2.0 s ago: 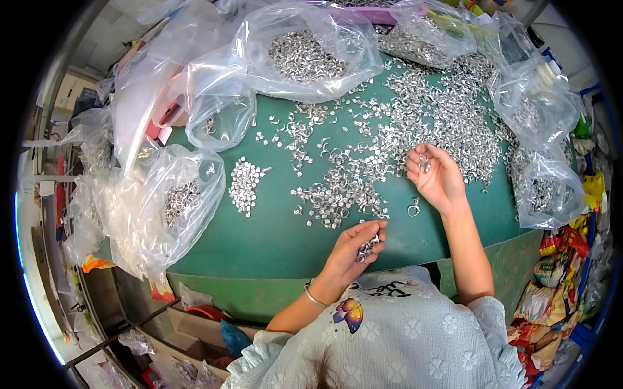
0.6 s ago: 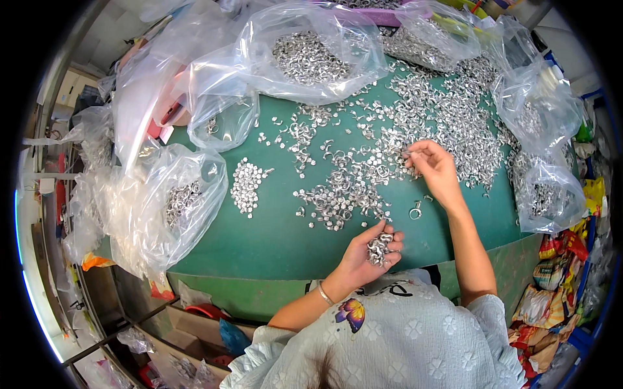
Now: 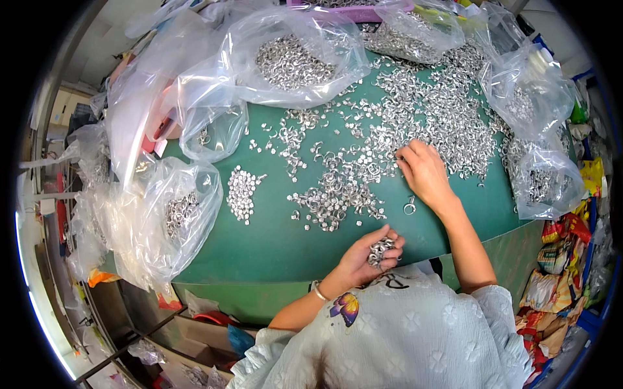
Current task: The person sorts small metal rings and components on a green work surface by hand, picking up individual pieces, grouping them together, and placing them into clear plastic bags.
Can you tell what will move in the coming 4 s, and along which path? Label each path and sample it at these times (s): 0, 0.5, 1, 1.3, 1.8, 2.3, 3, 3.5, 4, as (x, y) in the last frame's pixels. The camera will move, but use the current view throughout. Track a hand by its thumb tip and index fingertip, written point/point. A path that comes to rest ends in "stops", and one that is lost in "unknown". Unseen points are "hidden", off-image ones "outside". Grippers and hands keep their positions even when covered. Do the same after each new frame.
handful of small silver metal pieces: (380, 252) (357, 248) (377, 253) (384, 253) (386, 253) (387, 249) (395, 248) (388, 248) (394, 250)
large silver metal ring: (409, 208) (409, 208) (409, 208) (409, 208) (423, 194) (420, 190) (414, 184) stops
left hand: (384, 225)/(391, 236) (347, 217)/(369, 234) (376, 225)/(389, 232) (387, 225)/(397, 239) (390, 223)/(396, 241) (394, 223)/(408, 233) (403, 224)/(413, 233) (392, 222)/(406, 233) (402, 229)/(415, 231)
right hand: (401, 161)/(401, 155) (403, 263)/(399, 249) (396, 244)/(399, 234) (417, 215)/(413, 202) (428, 198)/(426, 191) (432, 196)/(430, 193) (424, 168)/(435, 142) (438, 194)/(436, 185) (455, 163)/(449, 161)

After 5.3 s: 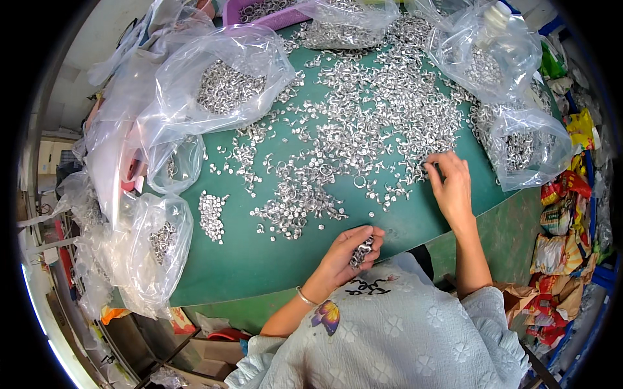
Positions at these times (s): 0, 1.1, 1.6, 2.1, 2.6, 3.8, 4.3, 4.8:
handful of small silver metal pieces: (361, 252) (364, 246) (367, 240) (368, 235) (368, 237) (364, 238) stops
left hand: (370, 228)/(382, 233) (374, 224)/(388, 226) (375, 216)/(390, 219) (376, 212)/(390, 215) (375, 214)/(389, 216) (372, 214)/(386, 217) stops
right hand: (428, 168)/(431, 162) (417, 166)/(418, 163) (418, 144)/(417, 141) (406, 146)/(412, 145) (397, 154)/(404, 149) (379, 134)/(376, 127) (398, 107)/(393, 122) (385, 136)/(390, 138)

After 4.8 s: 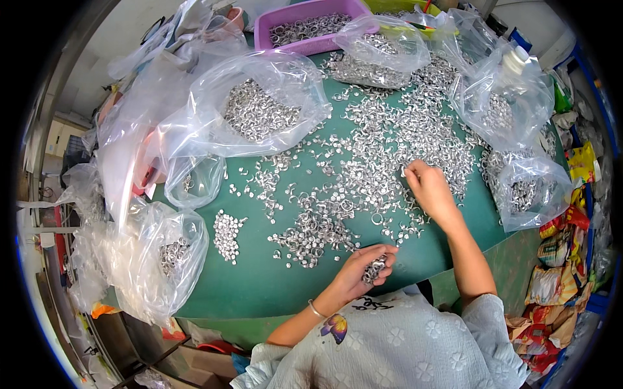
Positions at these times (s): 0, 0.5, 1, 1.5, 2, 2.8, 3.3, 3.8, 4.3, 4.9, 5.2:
handful of small silver metal pieces: (374, 269) (372, 268) (376, 264) (369, 255) (375, 265) (371, 267) (372, 265) (371, 266) (367, 268) (346, 284) (361, 292)
left hand: (381, 247)/(395, 250) (372, 237)/(388, 240) (384, 240)/(393, 251) (377, 234)/(387, 235) (386, 247)/(394, 246) (380, 243)/(388, 252) (379, 243)/(388, 250) (378, 243)/(388, 250) (375, 245)/(386, 250) (359, 267)/(367, 268) (365, 271)/(373, 270)
right hand: (402, 175)/(406, 177) (386, 263)/(380, 259) (390, 175)/(390, 168) (401, 174)/(399, 169) (359, 187)/(358, 155) (364, 153)/(368, 151) (376, 172)/(380, 169) (389, 163)/(381, 156) (368, 169)/(369, 165) (338, 158)/(352, 152) (366, 141)/(370, 139)

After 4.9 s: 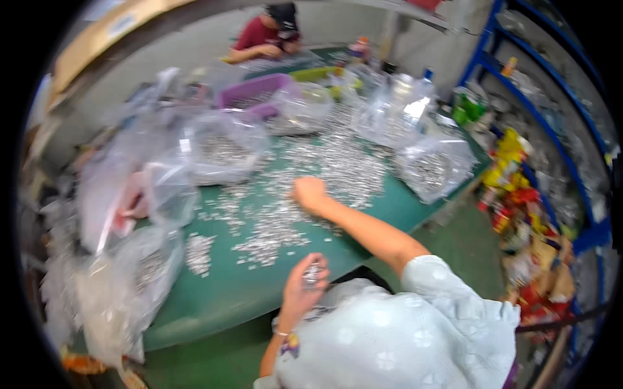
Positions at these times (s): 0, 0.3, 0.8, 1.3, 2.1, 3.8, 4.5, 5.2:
handful of small silver metal pieces: (311, 273) (326, 278) (332, 267) (324, 261) stops
left hand: (319, 255)/(326, 256) (324, 254)/(331, 254) (333, 247)/(341, 249) (325, 242)/(334, 244) stops
right hand: (295, 195)/(305, 190) (315, 181)/(318, 182) (309, 201)/(316, 198) (315, 193)/(317, 191) (323, 181)/(327, 189) (325, 174)/(320, 181) (320, 175)/(321, 173) (335, 188)/(339, 184)

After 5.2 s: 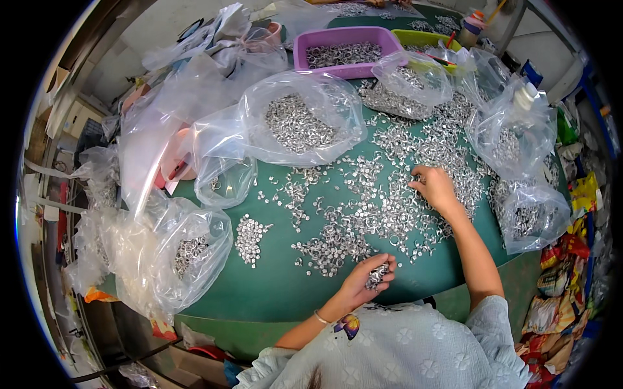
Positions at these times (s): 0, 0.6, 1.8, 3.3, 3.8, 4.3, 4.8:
handful of small silver metal pieces: (377, 276) (376, 276) (426, 251) hidden hidden hidden hidden
left hand: (385, 255)/(391, 259) (383, 255)/(390, 259) (425, 237)/(436, 225) (353, 288)/(348, 267) outside (311, 270)/(307, 252) (348, 264)/(349, 242)
right hand: (411, 181)/(416, 176) (382, 161)/(380, 154) (443, 241)/(435, 222) (364, 261)/(356, 243) (382, 239)/(380, 229) (386, 217)/(384, 213) (390, 224)/(390, 216)

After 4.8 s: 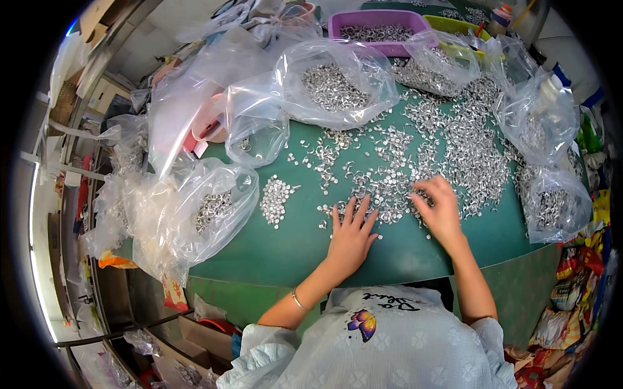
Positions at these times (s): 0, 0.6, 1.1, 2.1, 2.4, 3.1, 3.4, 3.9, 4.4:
left hand: (373, 235)/(376, 211) (403, 236)/(416, 238) (375, 221)/(378, 208) (399, 209)/(400, 195) (387, 200)/(392, 184) (408, 254)/(411, 223) (378, 239)/(366, 211) (393, 240)/(400, 233) (389, 250)/(399, 259)
right hand: (418, 195)/(419, 187) (419, 236)/(421, 233) (436, 216)/(438, 214) (463, 200)/(463, 202) (461, 196)/(459, 198) (461, 197)/(456, 203) (446, 204)/(441, 209) (415, 230)/(412, 225) (412, 234)/(412, 223)

